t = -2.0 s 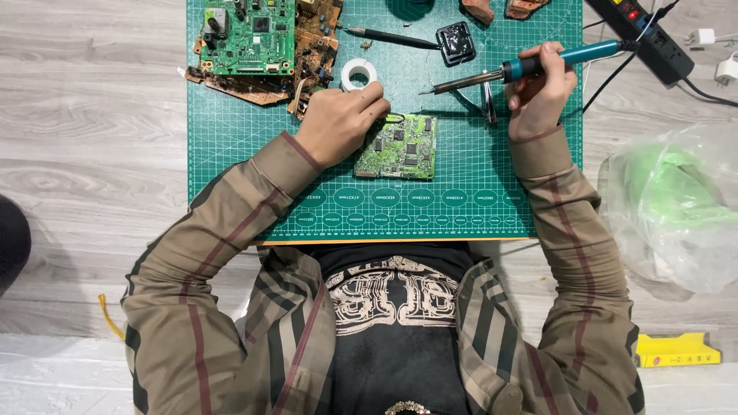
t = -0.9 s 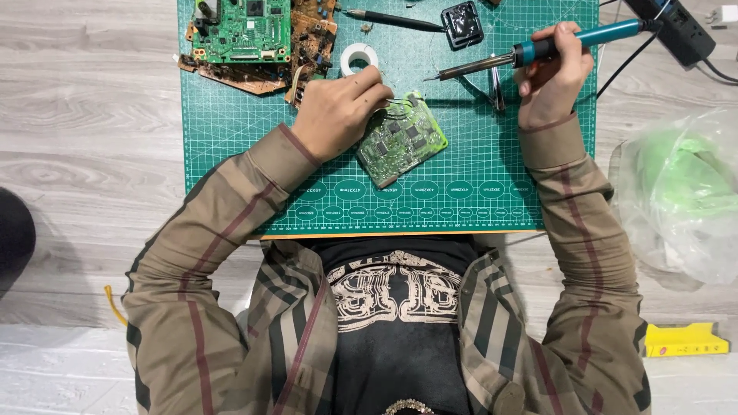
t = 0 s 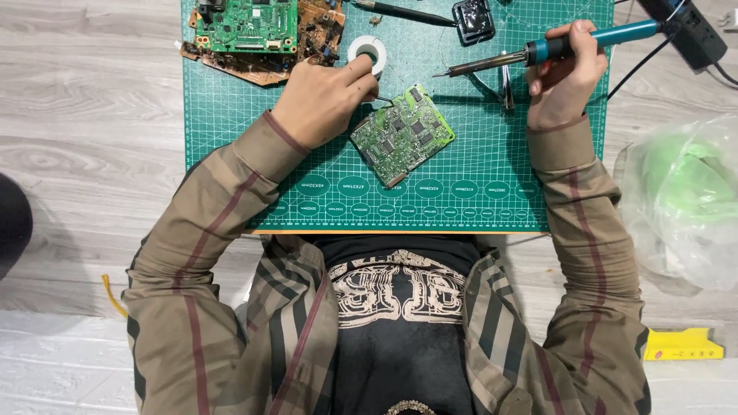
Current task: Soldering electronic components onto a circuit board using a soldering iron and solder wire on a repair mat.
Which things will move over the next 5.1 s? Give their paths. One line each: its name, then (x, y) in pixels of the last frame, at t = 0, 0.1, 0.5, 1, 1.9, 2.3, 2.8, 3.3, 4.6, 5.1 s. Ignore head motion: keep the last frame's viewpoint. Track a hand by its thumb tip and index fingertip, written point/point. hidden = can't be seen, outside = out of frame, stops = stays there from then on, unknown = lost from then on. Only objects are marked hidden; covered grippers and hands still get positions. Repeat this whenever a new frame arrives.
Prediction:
teal soldering iron: (542, 51) (541, 50) (540, 51) (539, 51) (534, 53) (510, 65) (499, 72) stops
right hand: (583, 29)/(559, 37) (584, 30)/(559, 38) (582, 29)/(559, 39) (581, 29)/(558, 39) (573, 31)/(551, 42) (534, 43)/(519, 53) (514, 55)/(500, 60) stops

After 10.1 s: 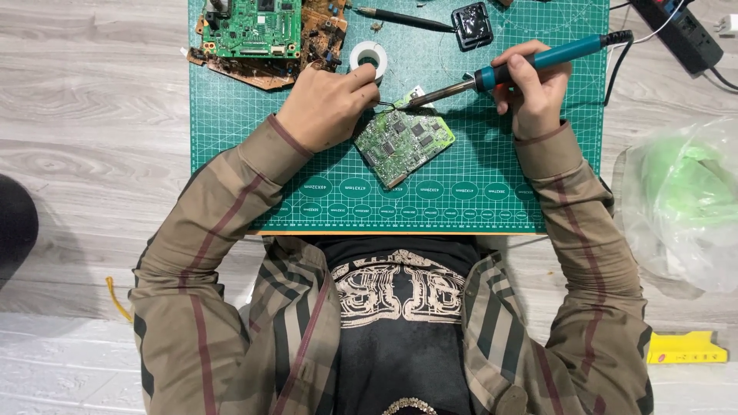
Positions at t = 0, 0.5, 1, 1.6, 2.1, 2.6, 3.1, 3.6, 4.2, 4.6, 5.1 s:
teal soldering iron: (499, 73) (501, 74) (501, 74) (502, 73) (500, 75) (501, 73) (504, 71) (510, 69) stops
right hand: (513, 57)/(502, 62) (515, 59)/(503, 65) (515, 58)/(503, 62) (517, 58)/(505, 62) (514, 60)/(503, 63) (516, 58)/(505, 62) (519, 57)/(506, 61) (528, 52)/(513, 59) stops

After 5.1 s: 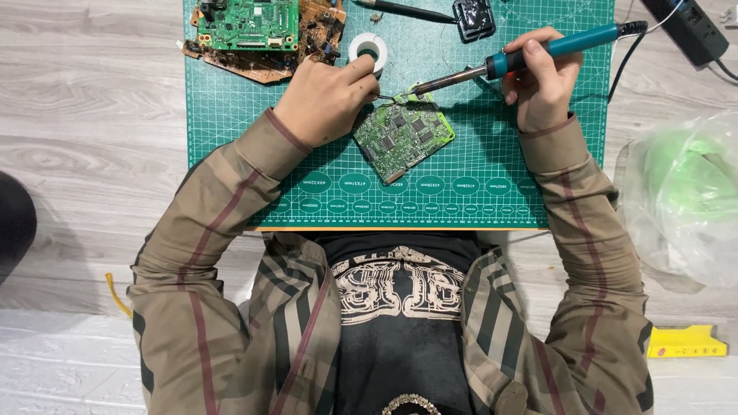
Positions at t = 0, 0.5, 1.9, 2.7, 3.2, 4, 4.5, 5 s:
teal soldering iron: (512, 60) (519, 57) outside outside outside stops
black curved tweezers: (376, 96) (377, 94) (363, 52) (363, 46) (365, 48) (366, 48) (396, 89) (411, 105)
left hand: (369, 86)/(364, 86) (373, 85)/(366, 83) (366, 54)/(365, 47) (367, 49)/(364, 42) (367, 49)/(366, 42) (371, 53)/(364, 46) (397, 92)/(389, 86) (407, 118)/(401, 107)
right hand: (531, 44)/(515, 51) (539, 40)/(523, 47) outside outside outside (432, 128)/(423, 121) (420, 129)/(404, 143) (415, 140)/(411, 143)

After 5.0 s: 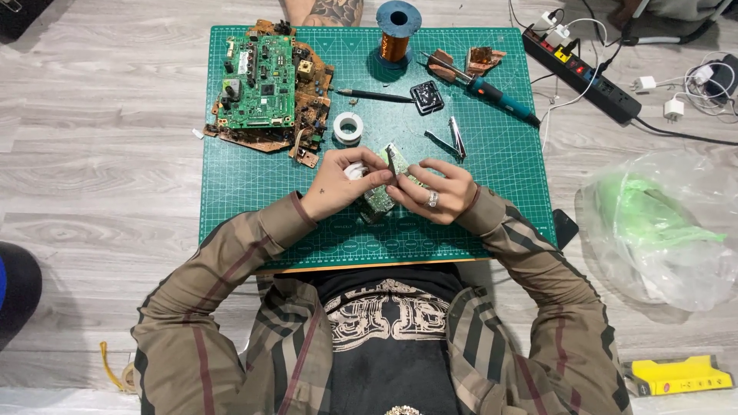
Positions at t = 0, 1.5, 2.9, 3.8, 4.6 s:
black curved tweezers: (392, 166) (455, 106) (442, 129) (451, 112) (465, 117)
left hand: (390, 177)/(385, 170) (360, 135)/(344, 102) (351, 141)/(344, 109) (353, 139)/(347, 116) (354, 135)/(348, 120)
right hand: (396, 187)/(393, 191) (458, 115)/(452, 82) (437, 131)/(437, 129) (453, 110)/(447, 112) (468, 117)/(466, 114)

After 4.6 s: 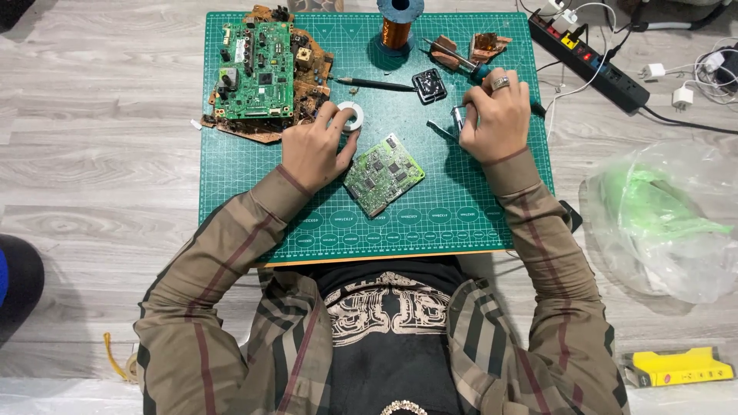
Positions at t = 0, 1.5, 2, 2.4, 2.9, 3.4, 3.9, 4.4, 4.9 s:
black curved tweezers: (468, 107) (463, 112) (462, 112) (461, 112) (461, 112) (451, 118) (425, 144) (420, 150) (417, 153)
left hand: (353, 127)/(346, 110) (353, 130)/(348, 112) (354, 130)/(348, 115) (353, 132)/(348, 115) (354, 132)/(347, 114) (373, 148)/(373, 140) (381, 146)/(383, 143) stops
right hand: (471, 107)/(469, 105) (467, 112)/(464, 111) (467, 113)/(464, 112) (465, 114)/(463, 113) (465, 114)/(463, 113) (459, 115)/(455, 119) (436, 145)/(423, 141) (432, 150)/(417, 147) (429, 153)/(414, 148)

